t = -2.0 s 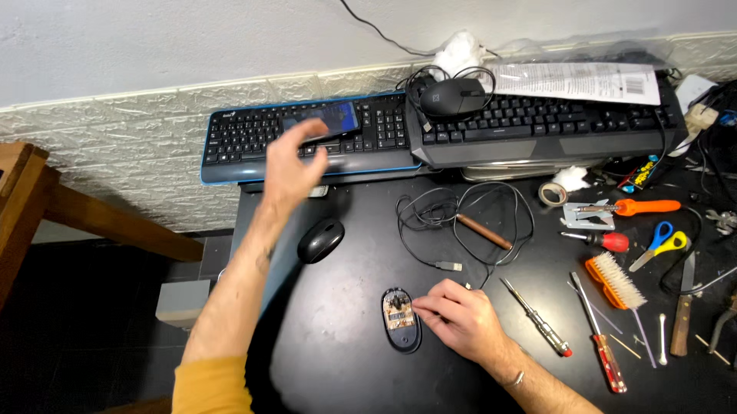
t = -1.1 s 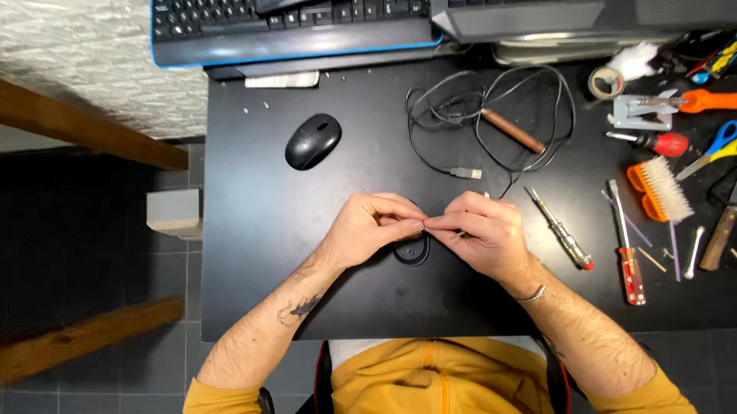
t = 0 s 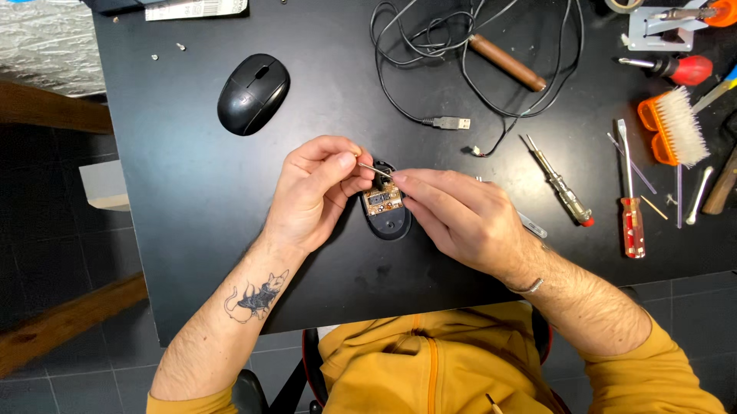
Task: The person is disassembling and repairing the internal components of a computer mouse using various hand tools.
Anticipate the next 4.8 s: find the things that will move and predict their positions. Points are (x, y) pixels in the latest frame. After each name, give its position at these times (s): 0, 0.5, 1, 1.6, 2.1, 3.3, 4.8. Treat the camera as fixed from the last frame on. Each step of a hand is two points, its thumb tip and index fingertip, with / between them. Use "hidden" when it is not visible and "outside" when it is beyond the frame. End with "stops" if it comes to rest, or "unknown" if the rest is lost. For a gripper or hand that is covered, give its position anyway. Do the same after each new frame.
blue-handled screwdriver: (386, 175) (390, 171) (389, 170) (426, 198) (438, 190) (456, 190) (444, 179)
left hand: (350, 157)/(357, 151) (351, 159)/(359, 151) (353, 157)/(362, 150) (362, 156)/(364, 146) (365, 156)/(370, 151) (380, 165)/(382, 164) (399, 222)/(398, 187)
right hand: (401, 192)/(395, 181) (406, 190)/(397, 178) (407, 189)/(396, 179) (407, 190)/(399, 178) (425, 181)/(415, 173) (452, 189)/(465, 188) (428, 180)/(446, 148)

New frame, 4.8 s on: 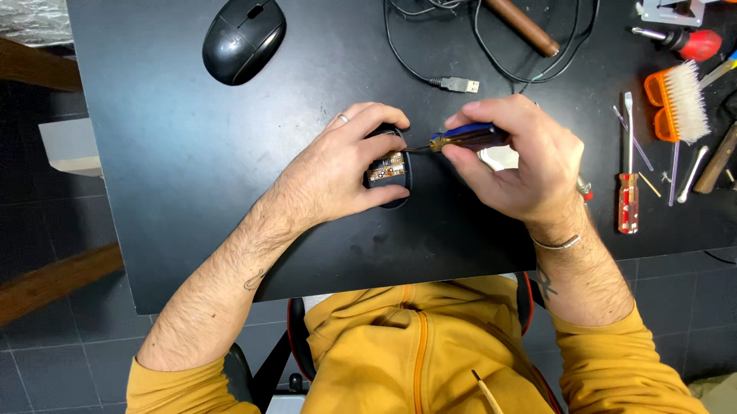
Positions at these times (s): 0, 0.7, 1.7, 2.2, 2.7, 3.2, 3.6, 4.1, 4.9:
blue-handled screwdriver: (458, 139) (444, 152) (444, 155) (450, 153) (446, 154) (452, 155) (448, 154) (462, 153) (451, 152)
right hand: (441, 140)/(464, 104) (428, 152)/(435, 121) (428, 155)/(434, 121) (438, 154)/(447, 119) (432, 153)/(440, 119) (436, 154)/(447, 120) (433, 153)/(440, 119) (451, 154)/(473, 119) (436, 150)/(449, 118)

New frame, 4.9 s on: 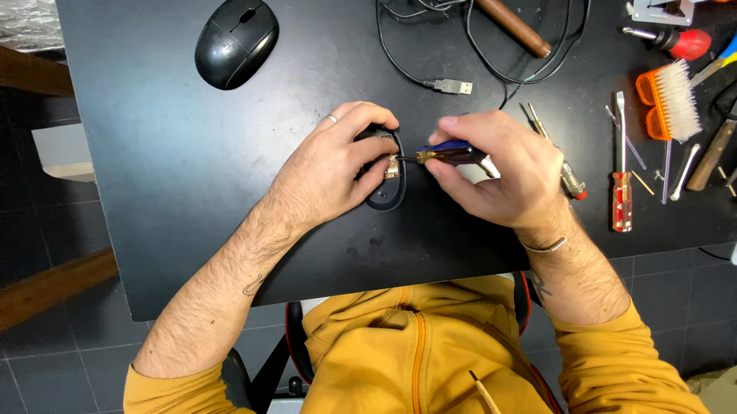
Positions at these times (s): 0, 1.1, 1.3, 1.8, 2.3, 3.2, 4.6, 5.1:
blue-handled screwdriver: (443, 153) (463, 180) (459, 178) (499, 177) (528, 195) (551, 149) (407, 118) (424, 123)
brown cylindrical rod: (512, 25) (512, 25) (512, 25) (512, 25) (537, 32) outside (379, 113) (358, 106)
left hand: (384, 159)/(393, 151) (375, 159)/(392, 139) (376, 160)/(393, 137) (379, 147)/(396, 123) (504, 31)/(528, 17) outside (395, 123)/(406, 94) (379, 106)/(385, 84)
right hand: (428, 151)/(441, 119) (447, 176)/(462, 180) (445, 174)/(461, 179) (489, 180)/(509, 178) (550, 210)/(540, 180) (545, 171)/(552, 135) (405, 120)/(399, 135) (405, 131)/(414, 110)

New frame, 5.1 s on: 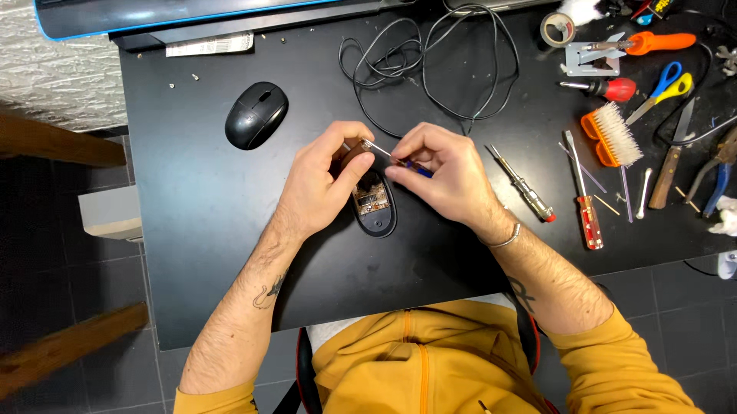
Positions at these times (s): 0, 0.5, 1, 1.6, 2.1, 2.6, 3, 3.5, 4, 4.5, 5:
blue-handled screwdriver: (405, 164) (401, 161) (402, 159) (376, 147) (406, 168) (406, 163) (406, 160) (404, 159) (404, 155) (400, 150) (402, 149)
brown cylindrical rod: (351, 154) (343, 149) (346, 148) (346, 148) (343, 149) (344, 151) (343, 149) (340, 147) (338, 144) (337, 142) (339, 136)
left hand: (368, 153)/(371, 137) (354, 148)/(360, 136) (358, 150)/(362, 137) (358, 149)/(364, 139) (357, 152)/(364, 141) (357, 152)/(363, 139) (357, 151)/(363, 139) (355, 147)/(360, 134) (351, 145)/(357, 133) (350, 143)/(352, 133) (349, 142)/(347, 131)
right hand: (392, 172)/(397, 155) (391, 166)/(388, 149) (388, 162)/(383, 152) (398, 156)/(371, 143) (388, 165)/(380, 140) (390, 166)/(395, 147) (389, 165)/(392, 145) (389, 165)/(400, 152) (394, 159)/(397, 147) (400, 150)/(392, 145) (393, 150)/(390, 137)

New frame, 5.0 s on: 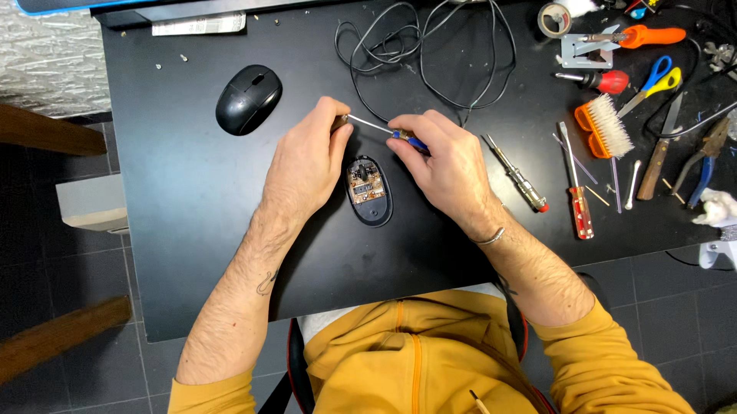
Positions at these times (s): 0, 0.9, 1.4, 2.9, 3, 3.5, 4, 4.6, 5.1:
blue-handled screwdriver: (402, 136) (470, 188) (438, 184) (455, 185) (452, 187) (452, 193) (453, 196) (452, 196) (447, 199)
brown cylindrical rod: (339, 121) (340, 103) (340, 93) (311, 95) stops
left hand: (347, 128)/(345, 116) (353, 103)/(346, 99) (334, 121)/(333, 94) (370, 172)/(374, 167) (372, 174)/(373, 168) (378, 183)/(377, 172) (378, 186)/(374, 174) (376, 185)/(373, 172) (373, 180)/(370, 170)
right hand: (393, 137)/(390, 123) (461, 180)/(467, 180) (427, 181)/(436, 177) (450, 191)/(457, 174) (447, 193)/(455, 178) (440, 199)/(448, 183) (446, 201)/(452, 184) (445, 204)/(451, 187) (439, 208)/(446, 191)

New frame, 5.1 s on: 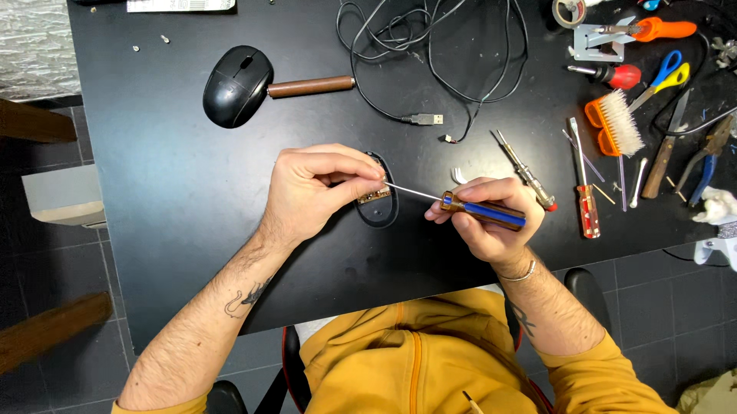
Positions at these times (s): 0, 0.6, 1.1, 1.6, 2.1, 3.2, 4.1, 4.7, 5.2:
blue-handled screwdriver: (463, 206) (460, 210) (460, 209) (461, 200) (457, 189) (436, 176) (434, 177) (415, 171) (403, 173)
left hand: (383, 184)/(380, 174) (380, 183)/(382, 169) (380, 183)/(382, 171) (379, 181)/(384, 175) (377, 194)/(407, 162) (357, 179)/(405, 177) (365, 188)/(400, 174) (372, 212)/(365, 154) (371, 209)/(363, 158)
right hand: (455, 215)/(461, 196) (443, 215)/(454, 198) (446, 215)/(456, 199) (451, 209)/(456, 192) (445, 197)/(457, 179) (415, 168)/(428, 165) (409, 169)/(424, 163) (399, 168)/(414, 164) (389, 177)/(395, 172)

